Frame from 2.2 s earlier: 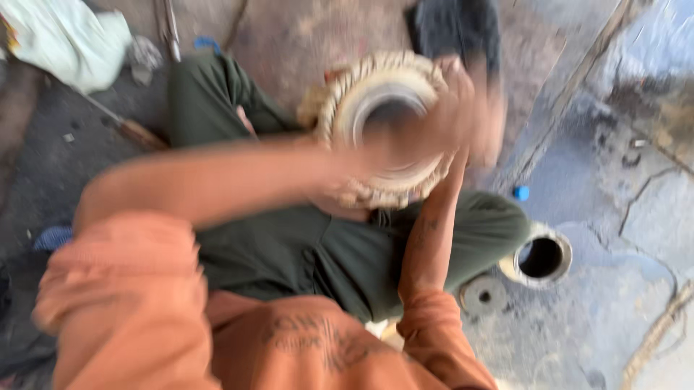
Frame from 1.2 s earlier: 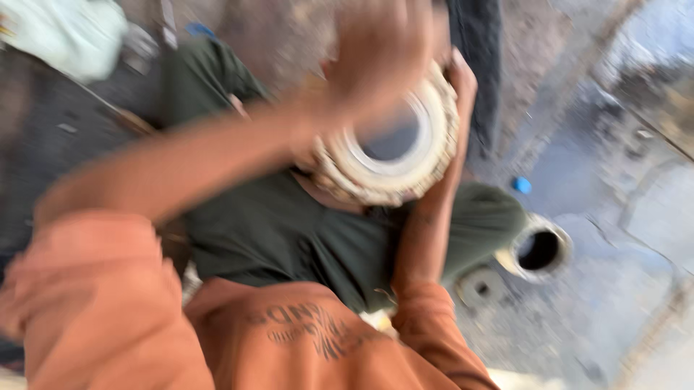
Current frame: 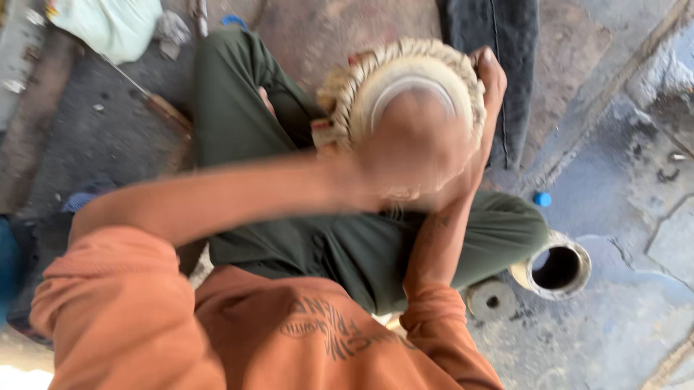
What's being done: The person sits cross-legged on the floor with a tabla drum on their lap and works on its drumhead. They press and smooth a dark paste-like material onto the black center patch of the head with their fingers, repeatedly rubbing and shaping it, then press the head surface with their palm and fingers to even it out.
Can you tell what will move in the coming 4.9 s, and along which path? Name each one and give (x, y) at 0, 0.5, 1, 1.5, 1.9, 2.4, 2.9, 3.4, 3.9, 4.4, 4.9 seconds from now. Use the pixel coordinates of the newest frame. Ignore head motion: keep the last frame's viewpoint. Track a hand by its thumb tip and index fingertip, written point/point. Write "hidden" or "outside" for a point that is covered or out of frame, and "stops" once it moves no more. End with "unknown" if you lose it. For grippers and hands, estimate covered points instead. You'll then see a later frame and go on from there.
small tabla drum with black center patch: (410, 121) (405, 130) (379, 125) (332, 93) (368, 116) (383, 123) (394, 118) (407, 123) (428, 118) (433, 128) (422, 130)
left hand: (461, 121)/(450, 119) (497, 62)/(485, 58) (473, 192)/(460, 180) (451, 198)/(426, 194) (473, 158)/(450, 160) (472, 174)/(454, 175) (480, 114)/(466, 116) (512, 67)/(502, 68) (483, 136)/(475, 135) (517, 152)/(516, 147) (496, 125)/(498, 119)
right hand: (495, 70)/(475, 65) (492, 90)/(476, 86) (483, 278)/(468, 271) (437, 96)/(432, 89) (472, 77)/(437, 63) (498, 69)/(449, 64) (498, 72)/(455, 74) (506, 82)/(473, 70) (525, 78)/(488, 73) (518, 81)/(487, 73) (517, 78)/(503, 55)

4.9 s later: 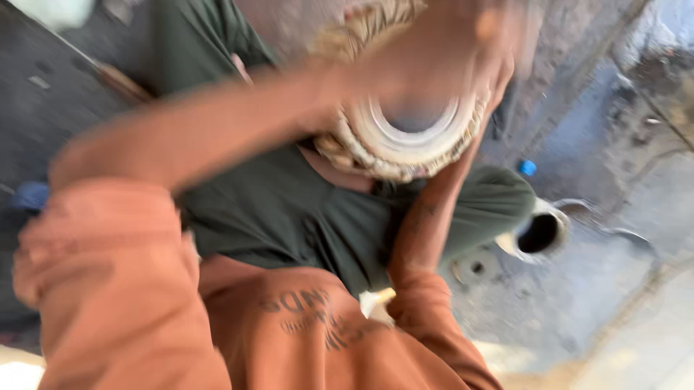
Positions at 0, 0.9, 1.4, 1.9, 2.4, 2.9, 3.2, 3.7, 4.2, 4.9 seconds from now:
small tabla drum with black center patch: (410, 100) (400, 121) (393, 130) (393, 127) (388, 124) (389, 122) (387, 121) (388, 117) (388, 121) (387, 107)
left hand: (489, 94)/(492, 87) outside (424, 75)/(440, 70) (420, 56)/(434, 54) (423, 51)/(428, 22) (416, 38)/(418, 21) (410, 36)/(406, 20) (410, 26)/(408, 15) (409, 33)/(403, 22) (405, 13)/(391, 8)
right hand: (509, 42)/(495, 15) (359, 115)/(435, 71) (386, 88)/(405, 52) (420, 44)/(445, 2) (383, 65)/(394, 26) (360, 75)/(364, 40) (358, 72)/(363, 36) (369, 54)/(377, 15) (419, 35)/outside (364, 65)/(369, 34)

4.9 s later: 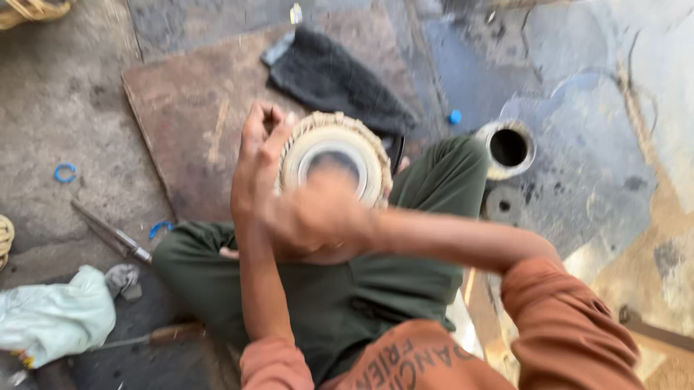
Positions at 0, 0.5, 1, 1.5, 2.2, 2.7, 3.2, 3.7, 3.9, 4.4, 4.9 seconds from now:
small tabla drum with black center patch: (332, 175) (327, 174) (328, 175) (340, 166) (342, 161) (345, 160) (357, 143) (359, 130) (359, 128) (361, 126) (357, 120)
left hand: (289, 118)/(279, 123) (296, 124)/(274, 120) (287, 127)/(275, 123) (293, 121)/(269, 120) (291, 123)/(262, 132) (285, 169)/(271, 193) (306, 161)/(300, 187) (316, 153)/(319, 177) (332, 144)/(327, 159) (335, 138)/(335, 163) (304, 133)/(304, 148)
right hand: (293, 169)/(278, 152) (290, 139)/(277, 118) (278, 138)/(266, 117) (298, 134)/(290, 114) (331, 120)/(332, 112) (320, 148)/(324, 139) (341, 95)/(350, 89) (334, 75)/(345, 68) (327, 94)/(340, 87) (305, 78)/(329, 65) unknown

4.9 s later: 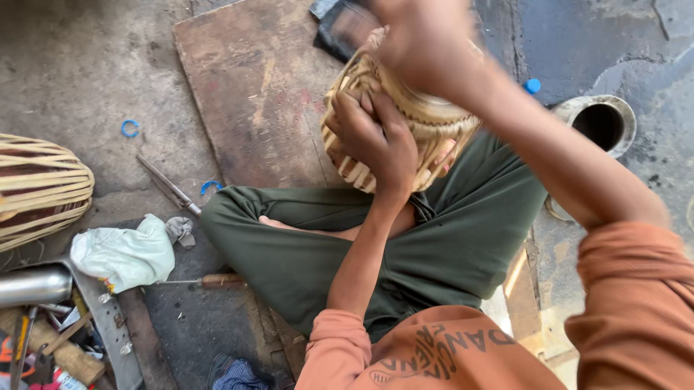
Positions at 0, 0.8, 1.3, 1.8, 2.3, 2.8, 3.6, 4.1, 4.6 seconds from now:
small tabla drum with black center patch: (412, 89) (412, 91) (393, 136) (389, 144) (389, 142) (393, 143) (392, 129) (391, 130) (399, 134)
left hand: (352, 100)/(351, 117) (364, 110)/(360, 118) (360, 151)/(334, 150) (372, 138)/(335, 122) (384, 103)/(364, 103) unknown

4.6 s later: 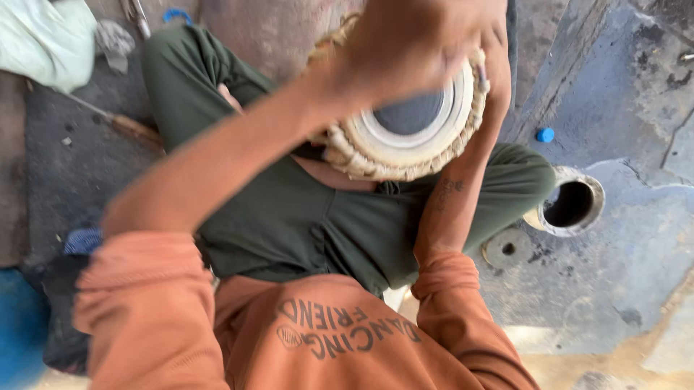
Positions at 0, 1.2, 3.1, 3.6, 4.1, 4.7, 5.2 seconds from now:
small tabla drum with black center patch: (406, 103) (411, 106) (404, 101) (404, 101) (404, 101) (393, 93) (392, 91)
left hand: (483, 27)/(476, 29) outside/(405, 32) unknown
right hand: (471, 14)/outside (558, 72)/(540, 45) (381, 189)/(395, 144) (395, 186)/(382, 154) (494, 104)/(574, 43) (471, 50)/(455, 13) (474, 25)/(449, 26)

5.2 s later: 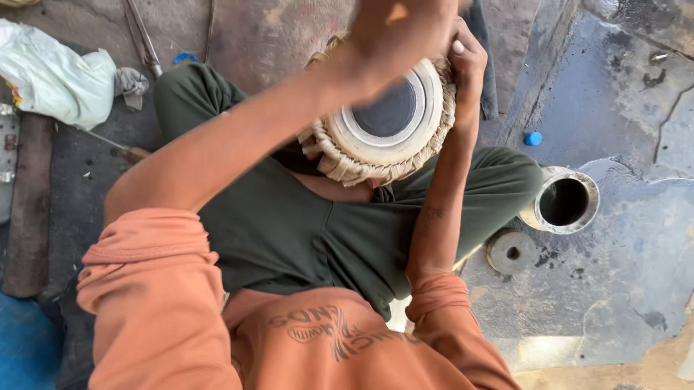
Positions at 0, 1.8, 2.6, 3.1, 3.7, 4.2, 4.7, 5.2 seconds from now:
small tabla drum with black center patch: (382, 108) (384, 96) (389, 99) (387, 97) (391, 100) (395, 97) (391, 101) (375, 111)
left hand: (434, 54)/(451, 27) (445, 85)/(461, 71) (440, 133)/(453, 125) (428, 84)/(440, 75) (429, 144)/(440, 141) (427, 127)/(435, 122) (451, 58)/(458, 53) (407, 39)/(411, 33)
right hand: (452, 44)/(430, 48) (464, 44)/(439, 42) (480, 40)/(445, 39) (454, 55)/(467, 37) (481, 38)/(451, 46) (481, 43)/(447, 40) (467, 43)/(440, 48) (452, 45)/(435, 61)

